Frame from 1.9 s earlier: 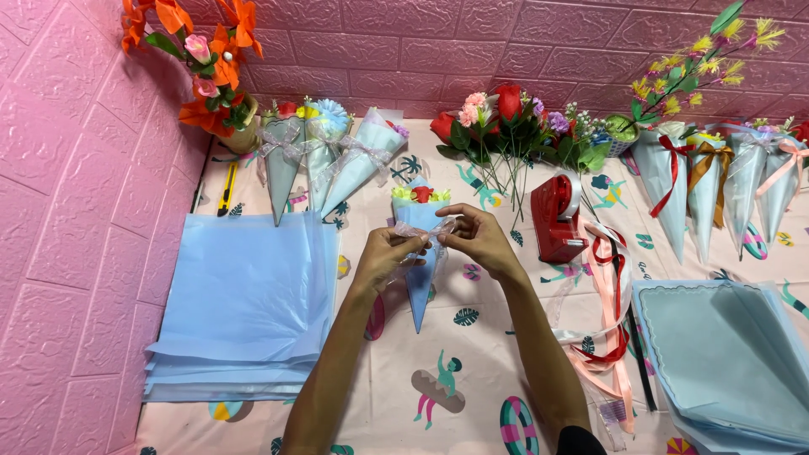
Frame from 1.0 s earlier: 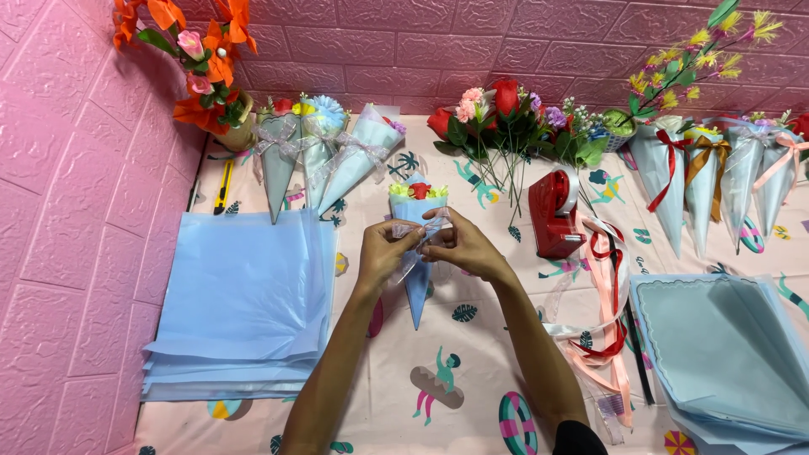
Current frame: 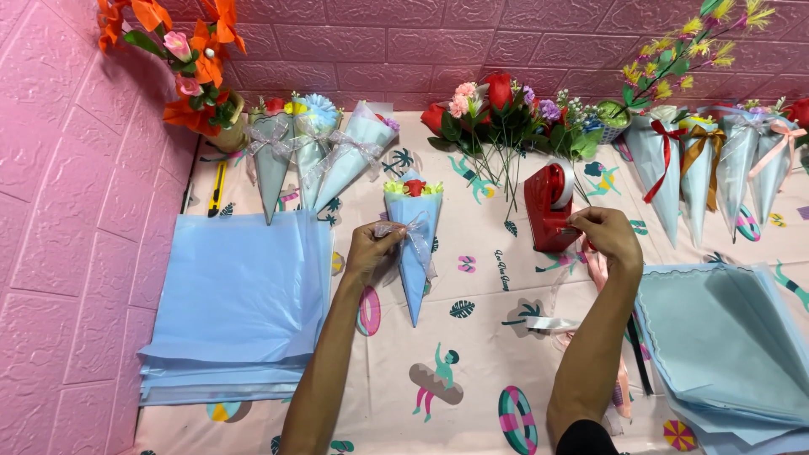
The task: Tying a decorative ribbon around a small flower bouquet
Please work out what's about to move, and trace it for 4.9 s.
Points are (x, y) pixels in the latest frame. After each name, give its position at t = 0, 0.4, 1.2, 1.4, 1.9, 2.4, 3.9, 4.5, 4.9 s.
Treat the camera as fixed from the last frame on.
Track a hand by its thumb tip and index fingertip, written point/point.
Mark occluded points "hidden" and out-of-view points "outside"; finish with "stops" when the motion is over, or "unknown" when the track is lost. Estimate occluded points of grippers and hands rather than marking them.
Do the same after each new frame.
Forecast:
sheer pale pink ribbon bow: (410, 233) (410, 233) (411, 234) (410, 235) (410, 234) (412, 236) (415, 245) (416, 246) (405, 253)
left hand: (407, 232)/(406, 227) (407, 232)/(406, 227) (407, 234)/(406, 228) (407, 233)/(406, 227) (409, 233)/(407, 228) (411, 234)/(410, 229) (428, 246)/(430, 236) (423, 240)/(426, 239) (394, 217)/(394, 215)
right hand: (572, 221)/(569, 221) (572, 222)/(575, 212) (569, 252)/(574, 233) (568, 254)/(573, 233) (585, 262)/(582, 250) (536, 206)/(533, 193) (433, 244)/(429, 205) (431, 243)/(429, 208) (429, 242)/(422, 236)

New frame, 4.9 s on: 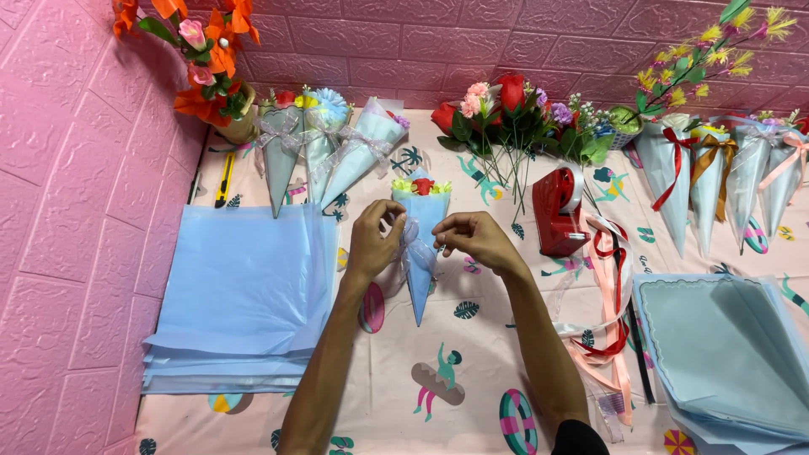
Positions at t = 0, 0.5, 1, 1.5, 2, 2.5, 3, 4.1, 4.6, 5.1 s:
sheer pale pink ribbon bow: (413, 250) (418, 257) (420, 265) (420, 236) (425, 234) (429, 237) stops
left hand: (403, 214)/(404, 212) (420, 253)/(396, 231) (408, 269)/(400, 265) (413, 237)/(411, 236) (417, 235)/(418, 232) (419, 238)/(422, 235) stops
right hand: (438, 240)/(431, 234) (499, 215)/(496, 201) (458, 241)/(454, 238) (456, 238)/(456, 219) (460, 218)/(455, 212) (468, 240)/(461, 229) (466, 224)/(459, 215) (472, 243)/(476, 241) (464, 245)/(457, 244) (471, 233)/(465, 231)

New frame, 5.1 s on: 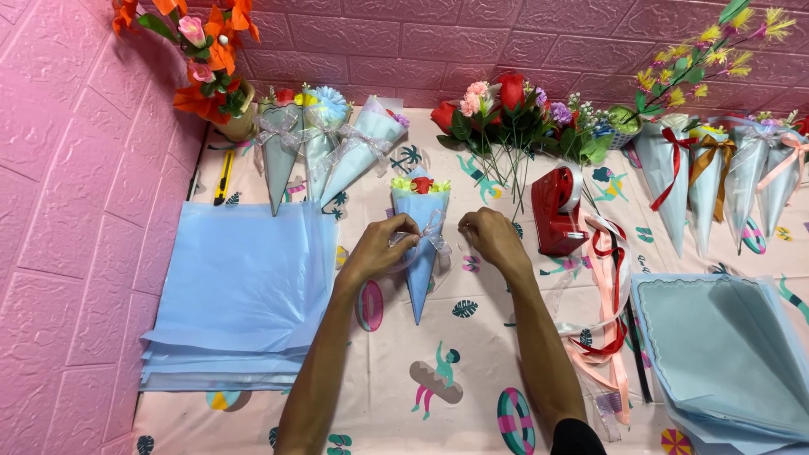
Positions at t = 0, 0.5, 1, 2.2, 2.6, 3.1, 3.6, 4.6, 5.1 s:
sheer pale pink ribbon bow: (427, 235) (423, 230) (424, 227) (413, 218) (414, 219) (410, 218) (414, 222) stops
left hand: (418, 239)/(420, 236) (419, 229)/(414, 196) (424, 231)/(422, 226) (404, 216)/(406, 211) (405, 217)/(406, 213) (402, 216)/(404, 211) (413, 220)/(413, 216) (423, 218)/(421, 220) (424, 219)/(421, 219)
right hand: (469, 230)/(462, 229) (428, 239)/(425, 226) (427, 238)/(425, 219) (583, 220)/(582, 213) (579, 253)/(588, 236) (585, 263)/(589, 258) (508, 211)/(509, 205) (426, 235)/(421, 223) (424, 230)/(421, 222)

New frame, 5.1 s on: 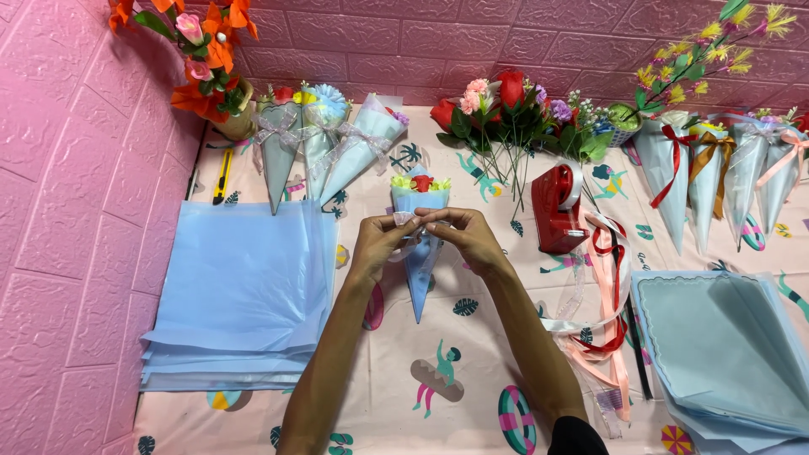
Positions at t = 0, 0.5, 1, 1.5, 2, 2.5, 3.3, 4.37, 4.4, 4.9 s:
right hand: (425, 230)/(422, 221) (425, 235)/(448, 175) (433, 239)/(448, 174) (455, 237)/(469, 171) (435, 223)/(422, 216) (431, 227)/(419, 221) (423, 231)/(417, 218) (445, 217)/(432, 211) (446, 218)/(431, 215) (437, 224)/(425, 222)

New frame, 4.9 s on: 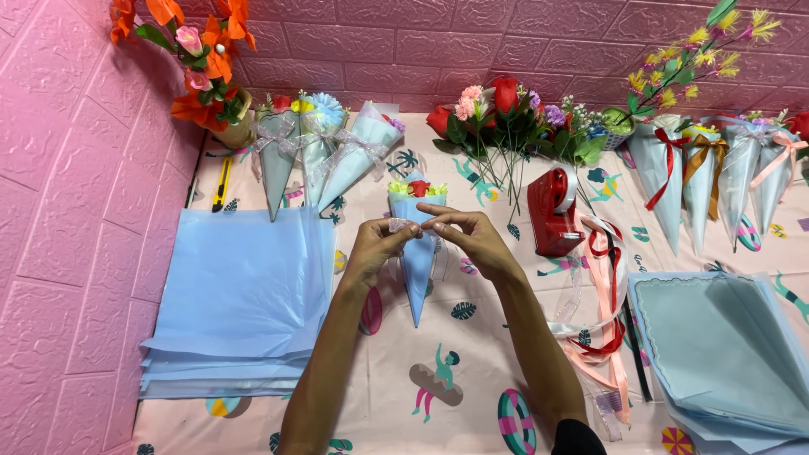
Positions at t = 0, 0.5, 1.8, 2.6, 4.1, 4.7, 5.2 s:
left hand: (422, 226)/(420, 226) (423, 227)/(420, 227) (420, 230)/(416, 228) (417, 229)/(405, 216) (416, 227)/(411, 223) stops
right hand: (432, 228)/(421, 226) (429, 232)/(419, 224) (427, 233)/(417, 226) (427, 237)/(425, 208) (440, 221)/(434, 215) stops

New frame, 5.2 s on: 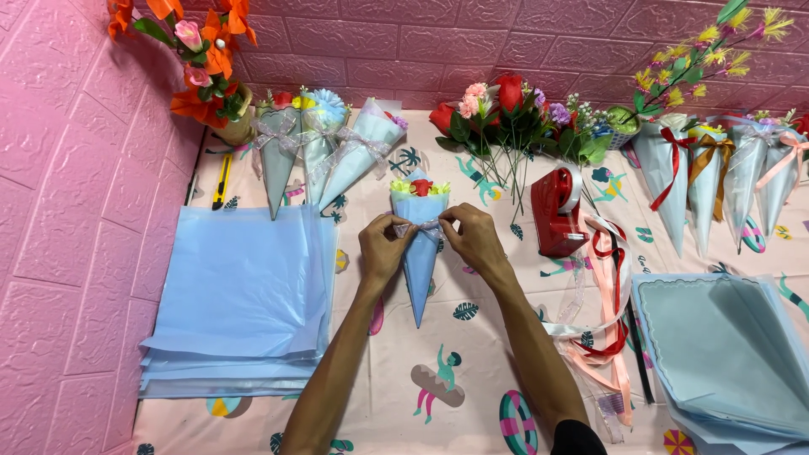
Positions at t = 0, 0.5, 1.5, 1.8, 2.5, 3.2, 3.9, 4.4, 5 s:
left hand: (418, 225)/(411, 223) (418, 226)/(410, 226) (419, 226)/(410, 228) (420, 229)/(408, 226) (416, 230)/(404, 215) (420, 243)/(395, 200) (403, 229)/(388, 204) (418, 241)/(396, 201) (405, 226)/(391, 205)
right hand: (442, 221)/(439, 219) (442, 221)/(439, 219) (440, 220)/(438, 217) (440, 222)/(433, 211) (431, 235)/(416, 226) (430, 227)/(419, 215) (440, 223)/(432, 218) (429, 222)/(426, 204) (441, 214)/(445, 203)

